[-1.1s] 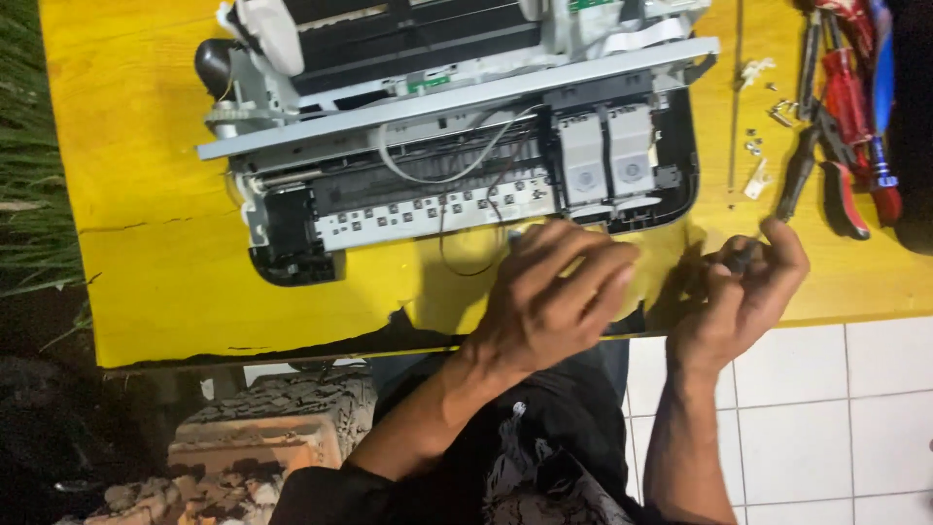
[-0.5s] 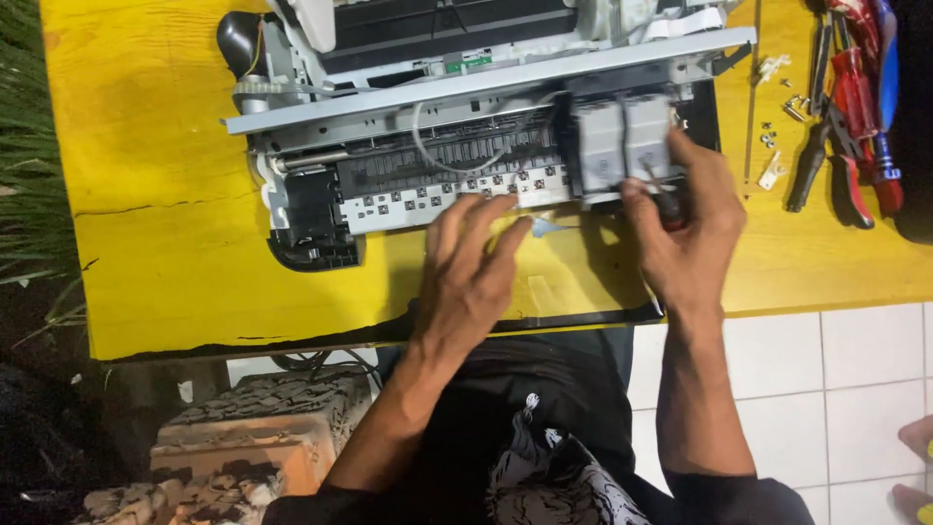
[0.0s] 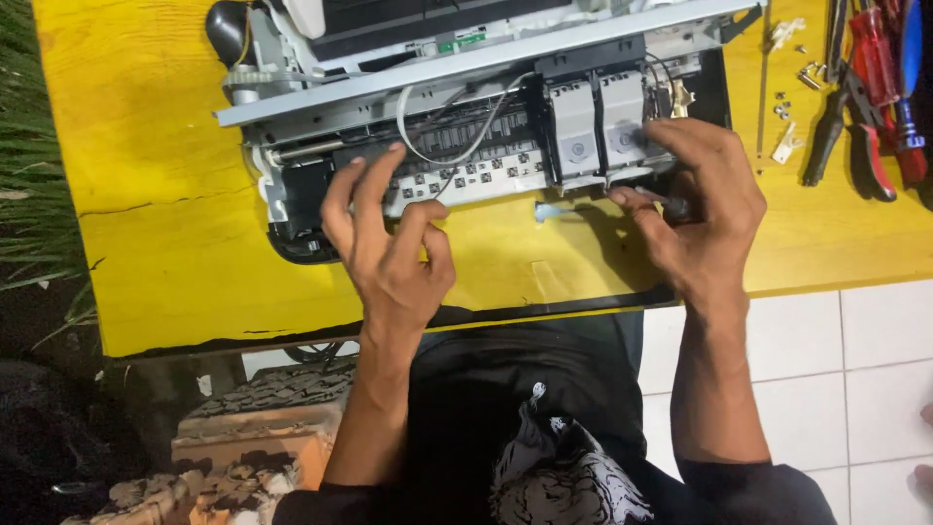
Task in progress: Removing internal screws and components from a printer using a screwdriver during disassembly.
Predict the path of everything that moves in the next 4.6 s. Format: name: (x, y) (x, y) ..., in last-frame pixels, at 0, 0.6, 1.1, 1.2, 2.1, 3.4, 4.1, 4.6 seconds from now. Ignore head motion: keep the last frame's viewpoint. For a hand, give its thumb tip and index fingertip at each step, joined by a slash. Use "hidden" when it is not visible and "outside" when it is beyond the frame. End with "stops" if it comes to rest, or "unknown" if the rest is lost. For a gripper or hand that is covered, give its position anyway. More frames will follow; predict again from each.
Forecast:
red and black screwdriver: (668, 206) (659, 201) (695, 134) (699, 134) (867, 89) stops
gray hinged cartridge cover: (624, 121) (623, 118) (631, 111) (633, 110) (640, 129) (647, 90) stops
black ink cartridge: hidden hidden hidden hidden hidden hidden (612, 140) (636, 157)
left hand: (410, 215)/(437, 217) (598, 180)/(593, 140) (596, 185)/(587, 142) (612, 199)/(589, 131) (667, 154)/(633, 87) (644, 136)/(614, 51) (568, 214)/(575, 178) (571, 197)/(565, 167)
right hand: (616, 181)/(648, 129) (621, 160)/(630, 160) (657, 73)/(658, 104) (655, 76)/(658, 103) (836, 108)/(882, 87) (626, 159)/(650, 129) (623, 153)/(622, 155) (661, 177)/(653, 178)

